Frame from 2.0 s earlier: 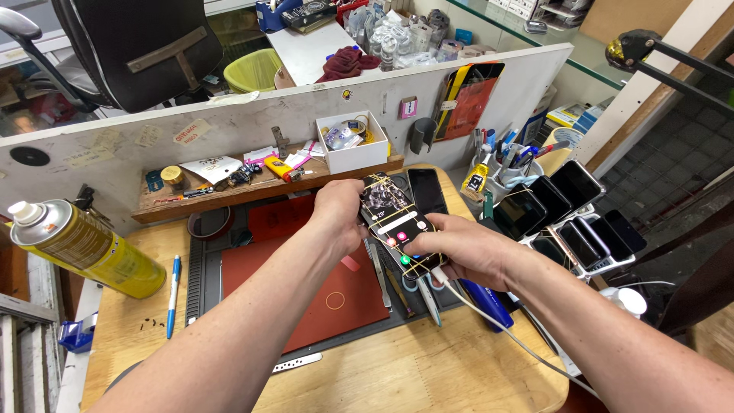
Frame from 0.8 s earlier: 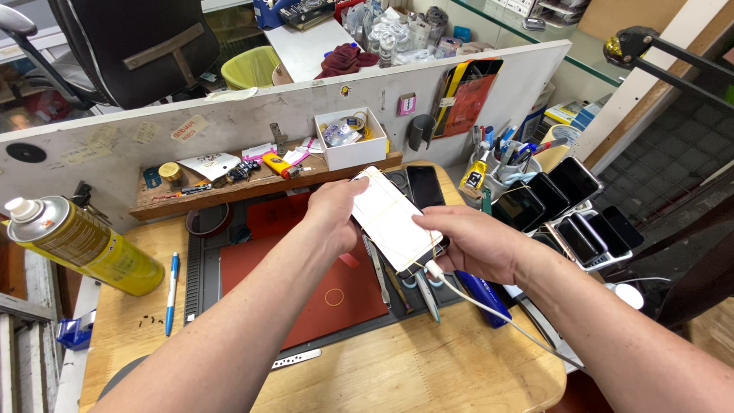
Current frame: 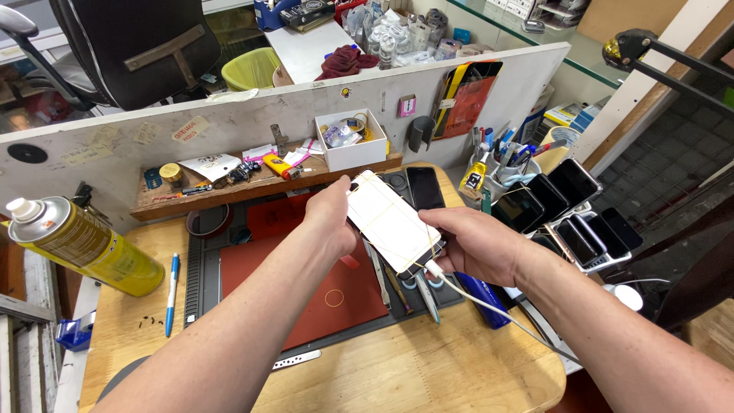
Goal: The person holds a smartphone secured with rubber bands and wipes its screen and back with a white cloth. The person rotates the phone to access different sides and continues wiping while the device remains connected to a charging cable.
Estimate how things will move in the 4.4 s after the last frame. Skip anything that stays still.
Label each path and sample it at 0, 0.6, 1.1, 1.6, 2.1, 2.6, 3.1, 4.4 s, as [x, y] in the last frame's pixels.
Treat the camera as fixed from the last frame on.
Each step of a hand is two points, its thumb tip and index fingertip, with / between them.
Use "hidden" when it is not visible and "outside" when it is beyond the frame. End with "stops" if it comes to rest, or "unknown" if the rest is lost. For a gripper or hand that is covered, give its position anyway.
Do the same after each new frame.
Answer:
smartphone wrapped in rubber bands: [392, 223] [395, 227] [398, 214] [405, 223] [394, 204] [403, 204] [415, 213] [420, 214]
small white cloth: hidden hidden hidden hidden [420, 200] [400, 193] [403, 173] [445, 166]
white charging cable: [508, 320] [507, 324] [499, 316] [501, 309] [497, 314] [507, 315] [518, 336] [516, 354]
left hand: [343, 176]/[356, 184] [357, 173]/[367, 181] [396, 177]/[381, 177] [404, 177]/[397, 191] [371, 171]/[391, 179] [390, 175]/[395, 173] [418, 194]/[391, 168] [449, 203]/[388, 165]
right hand: [423, 212]/[403, 232] [425, 203]/[406, 228] [425, 205]/[428, 234] [432, 198]/[421, 227] [430, 187]/[423, 186] [402, 191]/[405, 188] [408, 173]/[411, 172] [437, 132]/[439, 163]

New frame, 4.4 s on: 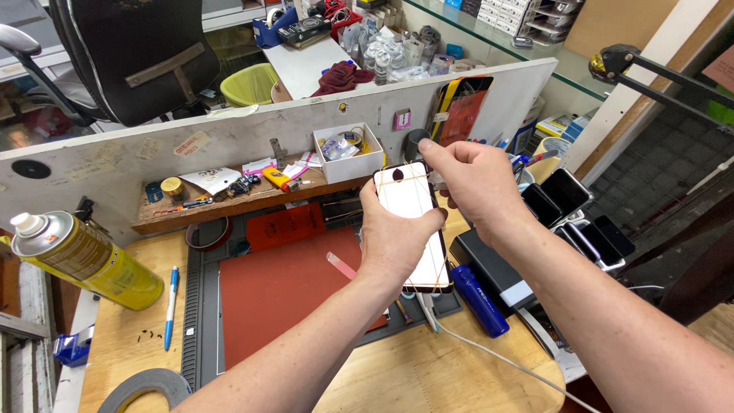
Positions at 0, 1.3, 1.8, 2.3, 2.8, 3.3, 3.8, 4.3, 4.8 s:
smartphone wrapped in rubber bands: [414, 227] [400, 229] [408, 246] [407, 243] [409, 242] [414, 235] [410, 231] [397, 222] [393, 215]
small white cloth: [437, 180] [412, 190] [398, 175] [403, 171] [426, 163] [421, 179] [423, 188] [422, 212] [418, 199]
white charging cable: [510, 364] [507, 354] [474, 384] [472, 387] [482, 383] [486, 376] [503, 370] [507, 351] [500, 320]
left hand: [441, 216]/[382, 179] [396, 194]/[415, 193] [422, 228]/[434, 217] [422, 223]/[436, 212] [402, 189]/[427, 200] [369, 171]/[419, 189] [362, 172]/[408, 184] [349, 166]/[389, 177] [345, 159]/[410, 182]
right hand: [428, 147]/[431, 177] [418, 182]/[413, 177] [409, 166]/[407, 171] [413, 161]/[414, 187] [430, 141]/[423, 168] [426, 164]/[418, 191] [429, 175]/[420, 205] [419, 198]/[416, 226] [422, 195]/[409, 224]

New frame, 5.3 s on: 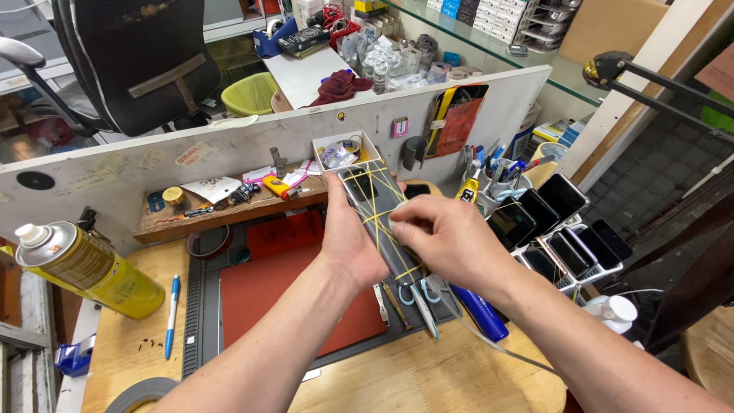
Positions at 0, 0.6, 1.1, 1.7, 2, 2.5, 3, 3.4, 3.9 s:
smartphone wrapped in rubber bands: [387, 223] [393, 232] [390, 246] [374, 234] [375, 230] [380, 228] [389, 225] [407, 239] [392, 221]
small white cloth: [411, 203] [402, 202] [377, 232] [386, 256] [391, 239] [412, 221] [411, 206] [382, 190] [425, 208]
white charging cable: [499, 348] [500, 361] [505, 368] [499, 340] [496, 328] [493, 309] [488, 304] [503, 333] [505, 307]
left hand: [322, 169]/[396, 183] [324, 176]/[407, 184] [324, 185]/[408, 197] [318, 187]/[391, 183] [327, 177]/[388, 198] [371, 179]/[391, 191] [385, 186]/[391, 197] [426, 215]/[415, 213] [387, 178]/[391, 192]
right hand: [398, 228]/[395, 218] [398, 196]/[399, 195] [378, 230]/[374, 222] [389, 252]/[393, 247] [389, 244]/[394, 234] [415, 208]/[414, 212] [410, 194]/[408, 198] [384, 189]/[386, 180] [424, 196]/[414, 199]

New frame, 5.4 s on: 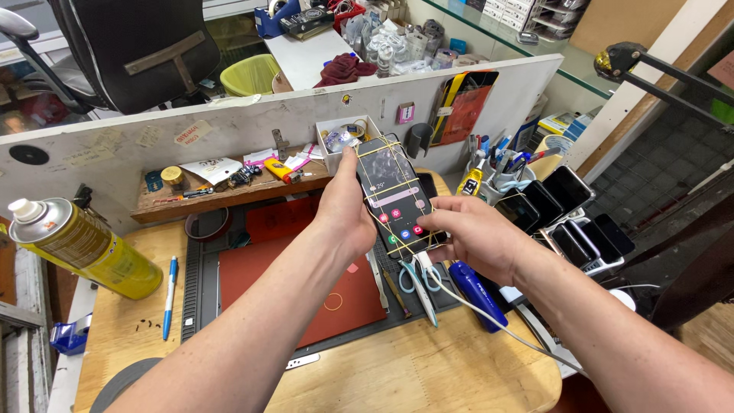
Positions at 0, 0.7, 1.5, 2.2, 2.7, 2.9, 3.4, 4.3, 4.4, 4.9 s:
smartphone wrapped in rubber bands: [398, 197] [397, 202] [397, 206] [400, 208] [399, 207] [403, 211] [390, 213] stops
white charging cable: [499, 326] [499, 326] [497, 326] [500, 332] [499, 332] [505, 345] [517, 347] stops
left hand: [347, 148]/[388, 156] [346, 158]/[386, 161] [350, 162]/[387, 165] [355, 158]/[395, 167] [354, 159]/[394, 165] [355, 162]/[396, 170] [347, 168]/[385, 172] [346, 167]/[385, 172] [344, 166]/[385, 170] [350, 167]/[390, 173]
right hand: [418, 218]/[403, 221] [416, 227]/[409, 228] [414, 216]/[407, 226] [420, 190]/[405, 215] [409, 204]/[414, 227] [417, 182]/[428, 193] [410, 252]/[410, 250] [398, 219]/[388, 195] [401, 229]/[400, 230] [407, 227]/[405, 227]

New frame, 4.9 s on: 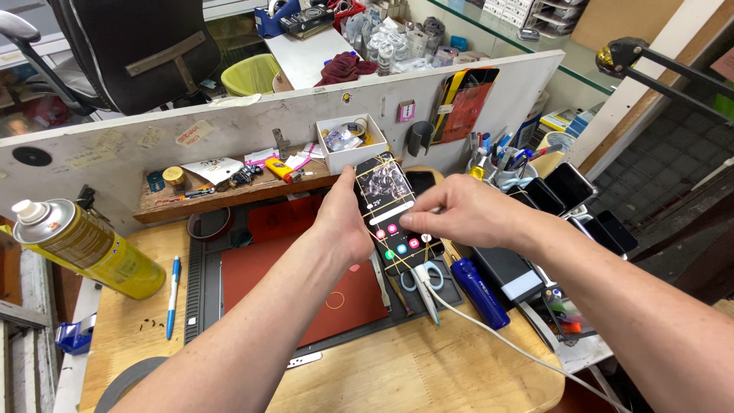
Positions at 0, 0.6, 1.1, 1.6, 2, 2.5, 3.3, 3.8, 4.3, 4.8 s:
smartphone wrapped in rubber bands: [392, 213] [389, 214] [388, 215] [394, 217] [389, 209] [390, 209] [401, 191] [410, 202] [411, 206] [394, 224]
small white cloth: hidden hidden hidden [432, 200] [439, 198] [432, 199] [443, 210] [444, 216] [445, 222] hidden
white charging cable: [516, 346] [515, 346] [516, 347] [508, 346] [505, 322] [504, 330] [498, 318] [496, 310] [521, 336] [513, 352]
left hand: [349, 167]/[389, 172] [347, 168]/[393, 171] [345, 173]/[386, 182] [348, 172]/[391, 177] [344, 166]/[385, 168] [341, 160]/[386, 167] [372, 146]/[401, 163] [432, 206]/[411, 169] [417, 208]/[420, 173] [358, 187]/[368, 179]
right hand: [405, 226]/[404, 226] [403, 233]/[399, 236] [407, 229]/[402, 232] [410, 207]/[407, 175] [406, 197]/[402, 178] [409, 202]/[401, 174] [420, 209]/[425, 198] [455, 183]/[438, 166] [417, 239]/[410, 183] [421, 191]/[419, 206]

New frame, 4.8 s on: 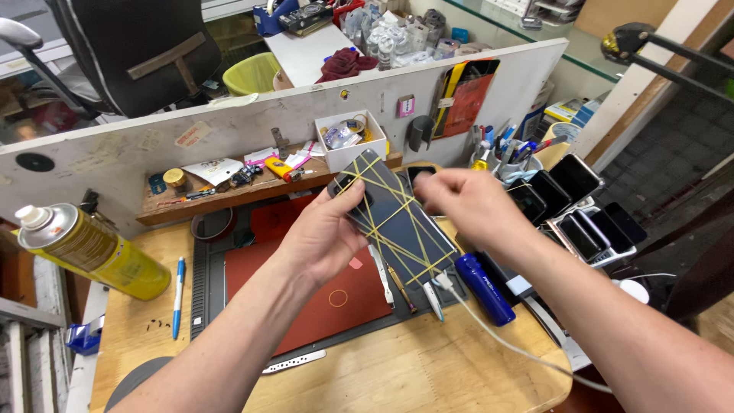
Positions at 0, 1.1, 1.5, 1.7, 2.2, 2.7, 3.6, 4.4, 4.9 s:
smartphone wrapped in rubber bands: [393, 219] [386, 196] [383, 198] [383, 198] [382, 194] [381, 193] [374, 254] [383, 235] [382, 226]
small white cloth: hidden [374, 254] [374, 254] [374, 254] [374, 254] [374, 254] hidden [357, 187] [363, 184]
white charging cable: [516, 349] [659, 304] [629, 297] [629, 296] [663, 317] [665, 314] [471, 352] [489, 357] [490, 349]
left hand: [356, 183]/[367, 174] [372, 192]/[378, 182] [374, 197]/[378, 187] [375, 198]/[379, 189] [377, 194]/[375, 186] [378, 196]/[377, 184] [324, 213]/[346, 212] [335, 181]/[367, 186] [335, 170]/[371, 177]
right hand: [421, 186]/[419, 200] [393, 209]/[397, 191] [394, 197]/[398, 191] [393, 197]/[399, 193] [393, 203]/[403, 191] [398, 194]/[404, 187] [374, 252]/[378, 248] [362, 186]/[369, 195] [369, 186]/[371, 190]

